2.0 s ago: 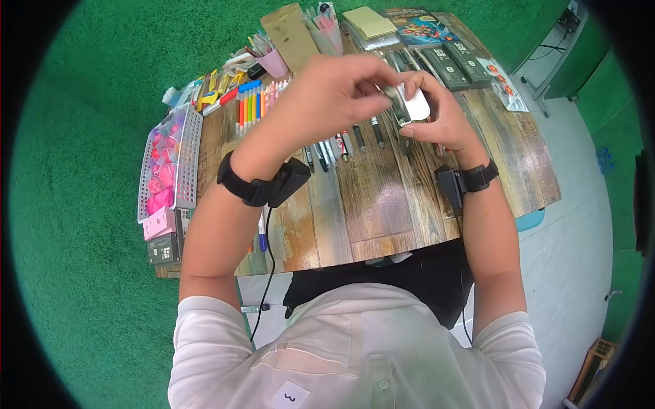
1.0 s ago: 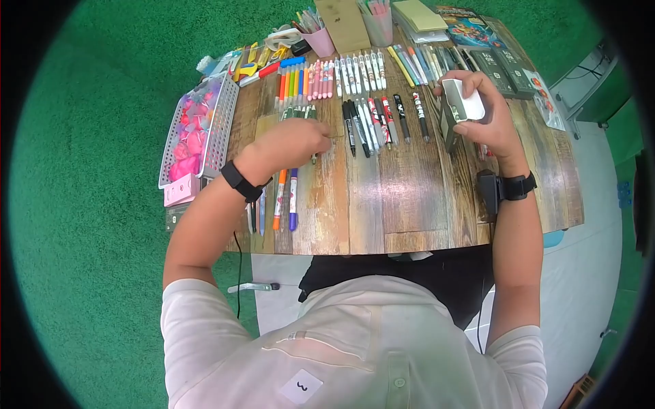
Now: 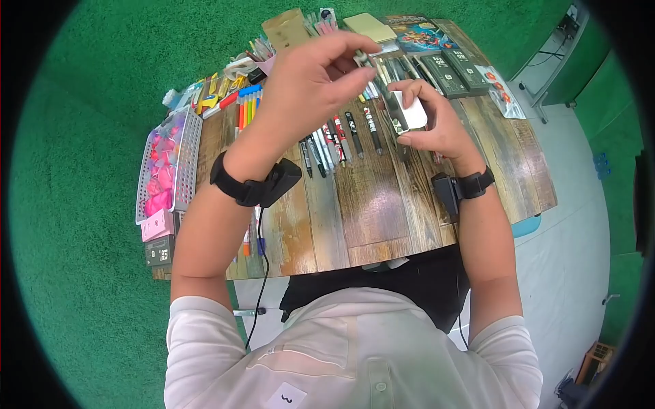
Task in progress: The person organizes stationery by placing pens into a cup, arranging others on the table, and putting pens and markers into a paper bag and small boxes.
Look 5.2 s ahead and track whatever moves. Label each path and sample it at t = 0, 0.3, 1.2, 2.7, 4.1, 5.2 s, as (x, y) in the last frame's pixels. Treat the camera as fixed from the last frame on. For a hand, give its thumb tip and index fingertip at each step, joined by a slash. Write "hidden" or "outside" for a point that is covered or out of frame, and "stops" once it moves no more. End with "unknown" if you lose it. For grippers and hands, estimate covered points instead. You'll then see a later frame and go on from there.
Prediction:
dark green pen box: (407, 117) (405, 117) (405, 115) (396, 121) (394, 134) (393, 128)
green retractable pen: (377, 80) (376, 92) (388, 95) hidden hidden hidden
green retractable pen: hidden hidden hidden (244, 168) (324, 61) hidden
left hand: (366, 74)/(371, 53) (376, 100)/(385, 77) (389, 83)/(394, 80) (250, 148)/(241, 156) (311, 53)/(313, 34) (328, 117)/(336, 102)
right hand: (401, 138)/(409, 105) (400, 139)/(408, 106) (399, 141)/(408, 105) (398, 140)/(404, 105) (396, 164)/(400, 129) (391, 154)/(400, 122)

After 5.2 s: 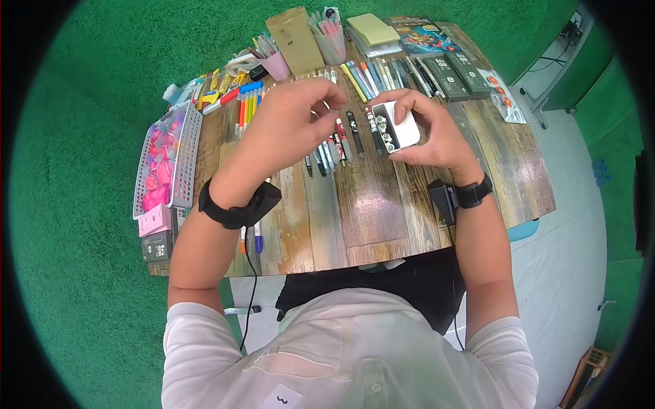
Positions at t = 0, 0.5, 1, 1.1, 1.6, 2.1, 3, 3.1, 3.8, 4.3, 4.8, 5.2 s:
dark green pen box: (395, 129) (394, 147) (388, 145) (386, 143) (379, 136) (384, 142) (379, 150) (379, 151) (380, 148) (331, 135) (337, 118) (358, 94)
left hand: (331, 116)/(340, 102) (369, 162)/(366, 109) (386, 144)/(373, 109) (382, 142)/(371, 112) (368, 140)/(348, 122) (375, 144)/(366, 122) (360, 129)/(359, 115) (360, 130)/(363, 116) (395, 160)/(372, 121) (318, 139)/(298, 93) (330, 115)/(325, 104) (365, 103)/(362, 95)
right hand: (393, 155)/(402, 123) (414, 160)/(388, 113) (405, 145)/(378, 91) (400, 140)/(380, 90) (406, 112)/(401, 99) (399, 119)/(393, 107) (396, 132)/(393, 124) (396, 134)/(393, 125) (398, 144)/(390, 132) (381, 122)/(368, 118) (371, 134)/(365, 127) (388, 111)/(383, 107)

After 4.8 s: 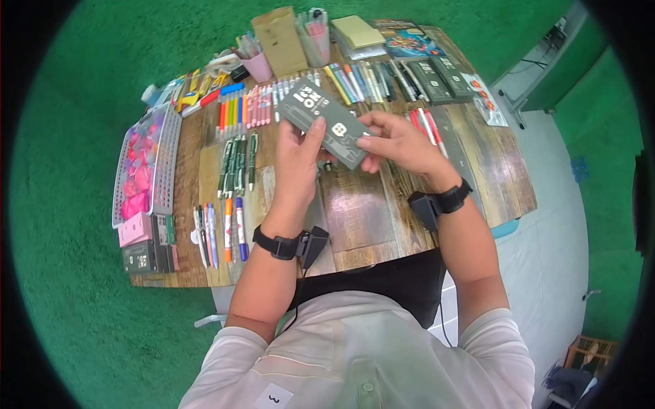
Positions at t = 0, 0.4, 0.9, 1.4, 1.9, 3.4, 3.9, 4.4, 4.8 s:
dark green pen box: (325, 123) (348, 98) (427, 59) (437, 79) (436, 78) stops
left hand: (319, 120)/(313, 108) (355, 108)/(350, 99) (430, 62)/(422, 61) (439, 75)/(430, 77) (438, 82)/(425, 83) (296, 99)/(294, 126) (316, 132)/(320, 158) (322, 136)/(322, 162) (321, 137)/(322, 160)
right hand: (360, 139)/(353, 131) (378, 116)/(371, 111) (471, 78)/(473, 72) (462, 89)/(464, 83) unknown

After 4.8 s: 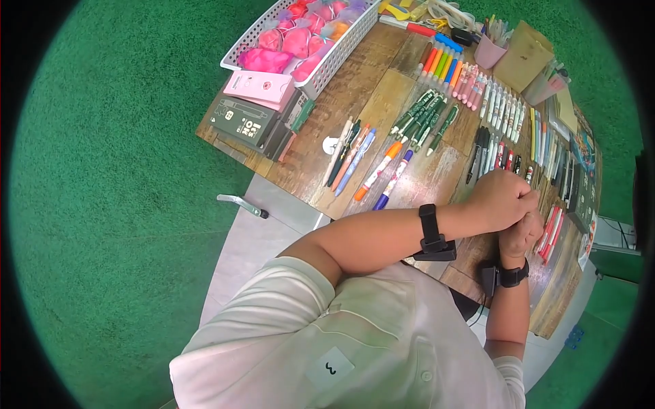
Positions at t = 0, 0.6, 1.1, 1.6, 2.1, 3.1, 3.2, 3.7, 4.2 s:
pink pen box: (259, 89) (259, 89) (259, 89) (259, 89) (273, 88) (520, 211) (515, 209) (514, 220) (518, 202)
left hand: (535, 195)/(515, 204) (545, 201)/(521, 209) (549, 196)/(521, 194) (266, 82)/(283, 54) (252, 92)/(280, 65) (534, 227)/(530, 203) (529, 224)/(524, 202) (520, 241)/(517, 216) (526, 205)/(525, 208)
right hand: (525, 213)/(512, 200) (533, 219)/(517, 206) (530, 217)/(516, 219) (519, 207)/(509, 220) (509, 203)/(513, 222) (544, 202)/(537, 204) (535, 205)/(534, 204) (524, 223)/(530, 223) (554, 193)/(551, 199)

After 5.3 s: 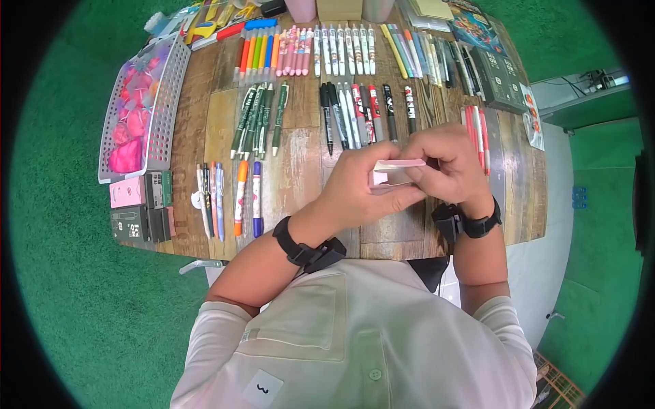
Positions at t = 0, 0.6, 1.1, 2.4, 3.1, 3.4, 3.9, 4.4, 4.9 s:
pink pen box: (396, 175) (391, 167) (389, 171) (326, 125) (392, 162) (392, 162) (403, 177) (389, 165) (390, 167)
white patterned pen with black cap: (410, 110) (410, 110) (410, 110) (412, 114) (456, 136) (423, 151) (409, 186) (397, 175) hidden
black patterned pen: (390, 111) (390, 111) (390, 111) (390, 111) (390, 111) (390, 111) (390, 112) (492, 97) (388, 174)
left hand: (417, 194)/(406, 171) (397, 175)/(400, 161) (380, 155)/(398, 154) (294, 91)/(353, 90) (375, 120)/(421, 147) (375, 124)/(417, 145) (392, 154)/(425, 178) (373, 138)/(413, 168) (371, 138)/(412, 161)
right hand: (410, 172)/(412, 166) (409, 164)/(419, 165) (411, 166)/(418, 166) (412, 110)/(427, 111) (449, 143)/(447, 126) (427, 162)/(419, 144) (396, 102)/(408, 102) (483, 93)/(476, 74) (415, 171)/(413, 153)

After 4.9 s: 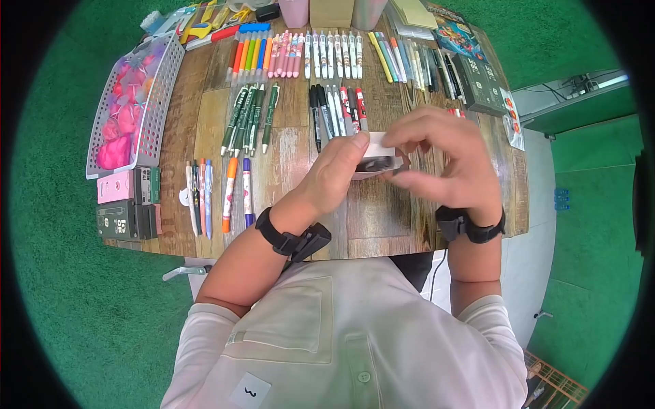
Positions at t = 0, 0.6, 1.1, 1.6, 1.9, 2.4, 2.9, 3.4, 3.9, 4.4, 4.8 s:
pink pen box: (378, 158) (393, 173) (387, 166) (370, 169) (377, 165) (398, 189) (405, 206) (409, 206) (408, 205) (404, 202) (387, 179)
red patterned pen with frosted cap: (362, 109) (372, 102) (444, 78) (397, 160) (370, 172) hidden hidden hidden hidden hidden hidden
red and white pen with dark cap: (354, 113) (354, 113) (354, 113) (354, 113) (354, 113) (354, 113) (354, 115) (359, 106) (357, 111) (365, 95) (429, 68)
left hand: (361, 129)/(399, 153) (384, 160)/(403, 179) (378, 151)/(404, 168) (367, 150)/(399, 160) (369, 152)/(400, 162) (387, 174)/(404, 194) (391, 201)/(403, 202) (390, 211)/(394, 202) (393, 210)/(379, 206) (390, 202)/(398, 202) (377, 159)/(403, 187)
right hand: (403, 157)/(401, 140) (372, 109)/(388, 106) (444, 73)/(438, 39) (393, 172)/(385, 150) (403, 182)/(396, 152) (464, 97)/(462, 87) (366, 114)/(377, 109) (373, 119)/(388, 114) (371, 114)/(386, 111) (377, 105)/(388, 101) (456, 65)/(445, 52)

